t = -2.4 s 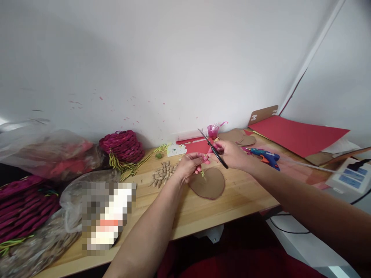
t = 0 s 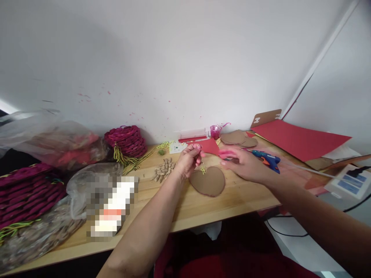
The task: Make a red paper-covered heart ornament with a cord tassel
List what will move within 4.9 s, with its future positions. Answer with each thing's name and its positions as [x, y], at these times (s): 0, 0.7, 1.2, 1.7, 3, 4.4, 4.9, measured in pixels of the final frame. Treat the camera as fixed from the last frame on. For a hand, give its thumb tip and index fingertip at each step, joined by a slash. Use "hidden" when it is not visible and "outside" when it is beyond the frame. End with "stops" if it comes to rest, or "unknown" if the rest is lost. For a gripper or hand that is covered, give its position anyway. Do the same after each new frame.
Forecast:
black-handled scissors: [226, 158] [232, 163] [237, 166] [235, 165] [227, 169] [235, 169] [231, 165]
left hand: [204, 147]/[199, 148] [221, 168]/[217, 168] [217, 164]/[213, 164] [212, 154]/[206, 154] [214, 155]/[210, 157] [215, 155]/[209, 157] [212, 154]/[208, 157]
right hand: [222, 162]/[219, 156] [219, 163]/[221, 168] [238, 154]/[238, 156] [241, 169]/[243, 167] [221, 175]/[228, 177] [226, 171]/[238, 175] [231, 166]/[243, 169]

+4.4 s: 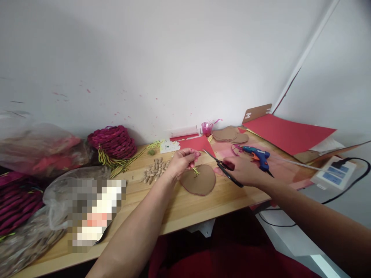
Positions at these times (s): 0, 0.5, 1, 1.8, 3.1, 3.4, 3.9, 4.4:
black-handled scissors: [223, 167] [222, 162] [222, 153] stops
yellow cord tassel: [195, 170] [192, 173] [194, 174] [190, 168] [213, 205] [205, 211] [199, 213] [199, 212]
left hand: [203, 153]/[198, 156] [201, 152]/[198, 155] [201, 154]/[200, 156] [194, 150]/[192, 153] [199, 177]/[197, 181] [196, 183]/[196, 185] [193, 185]/[194, 180] [191, 199]/[198, 191]
right hand: [215, 169]/[228, 172] [222, 162]/[233, 166] [219, 153]/[225, 153] [202, 161]/[201, 163] [206, 192]/[208, 206] [200, 212]/[204, 226] [210, 202]/[214, 209] [211, 191]/[205, 186]

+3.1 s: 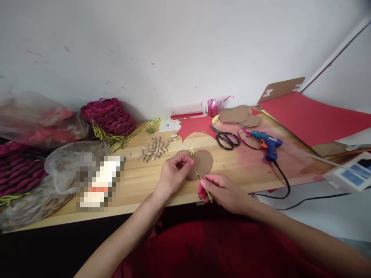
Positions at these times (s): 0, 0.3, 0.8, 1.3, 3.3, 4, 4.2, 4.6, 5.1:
yellow cord tassel: [206, 191] [197, 194] [192, 195] [191, 195] [192, 191] [195, 193] stops
blue hot glue gun: [268, 143] [268, 143] [268, 143] [268, 143] [256, 144] [219, 169] [220, 168] [217, 168] [215, 169]
left hand: [195, 162]/[193, 165] [192, 167]/[191, 169] [189, 168]/[191, 163] [185, 182]/[193, 175] [193, 180]/[194, 169] [192, 183]/[196, 177] stops
right hand: [200, 178]/[200, 191] [192, 195]/[194, 207] [203, 188]/[206, 194] [207, 176]/[201, 170] [253, 154]/[253, 162] [217, 179]/[229, 191] [216, 178]/[231, 190] [216, 178]/[232, 190] [213, 177]/[230, 189]

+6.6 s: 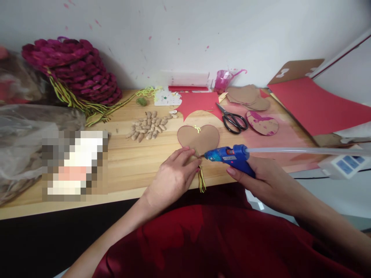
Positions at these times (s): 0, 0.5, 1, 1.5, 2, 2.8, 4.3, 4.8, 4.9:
blue hot glue gun: [232, 157] [234, 154] [231, 153] [234, 149] [234, 149] [233, 149] [236, 141] [232, 143] [234, 143]
right hand: [228, 167]/[237, 177] [228, 166]/[243, 177] [226, 164]/[242, 176] [229, 159]/[231, 166] [229, 157]/[227, 164] [230, 157]/[227, 164] [230, 148]/[233, 156] [227, 150]/[231, 158] [229, 150]/[232, 158]

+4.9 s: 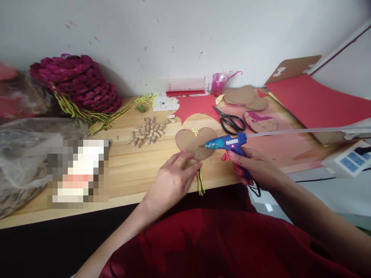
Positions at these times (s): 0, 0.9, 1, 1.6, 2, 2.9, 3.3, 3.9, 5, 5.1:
blue hot glue gun: [231, 144] [228, 145] [229, 145] [233, 149] [231, 153] [231, 153] [231, 146] [231, 150] [228, 146] [228, 144]
right hand: [226, 153]/[230, 160] [222, 154]/[233, 164] [223, 155]/[235, 164] [227, 159]/[238, 169] [225, 164]/[238, 175] [226, 163]/[238, 175] [227, 155]/[233, 165] [225, 160]/[237, 171] [221, 156]/[233, 166] [222, 154]/[232, 164]

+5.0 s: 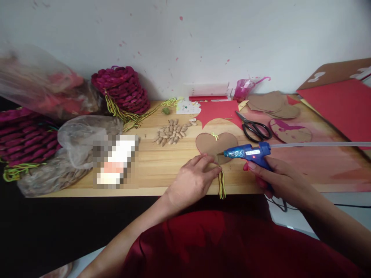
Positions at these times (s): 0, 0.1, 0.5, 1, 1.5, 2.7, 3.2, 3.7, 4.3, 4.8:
blue hot glue gun: [251, 154] [251, 151] [256, 159] [253, 154] [250, 155] [252, 154] [252, 152] [253, 152] [255, 156] [256, 153]
right hand: [244, 163]/[256, 175] [244, 161]/[255, 172] [250, 169]/[259, 180] [246, 162]/[256, 174] [246, 164]/[257, 177] [246, 164]/[257, 176] [247, 161]/[252, 169] [248, 159]/[251, 168] [252, 165]/[259, 174] [251, 161]/[254, 170]

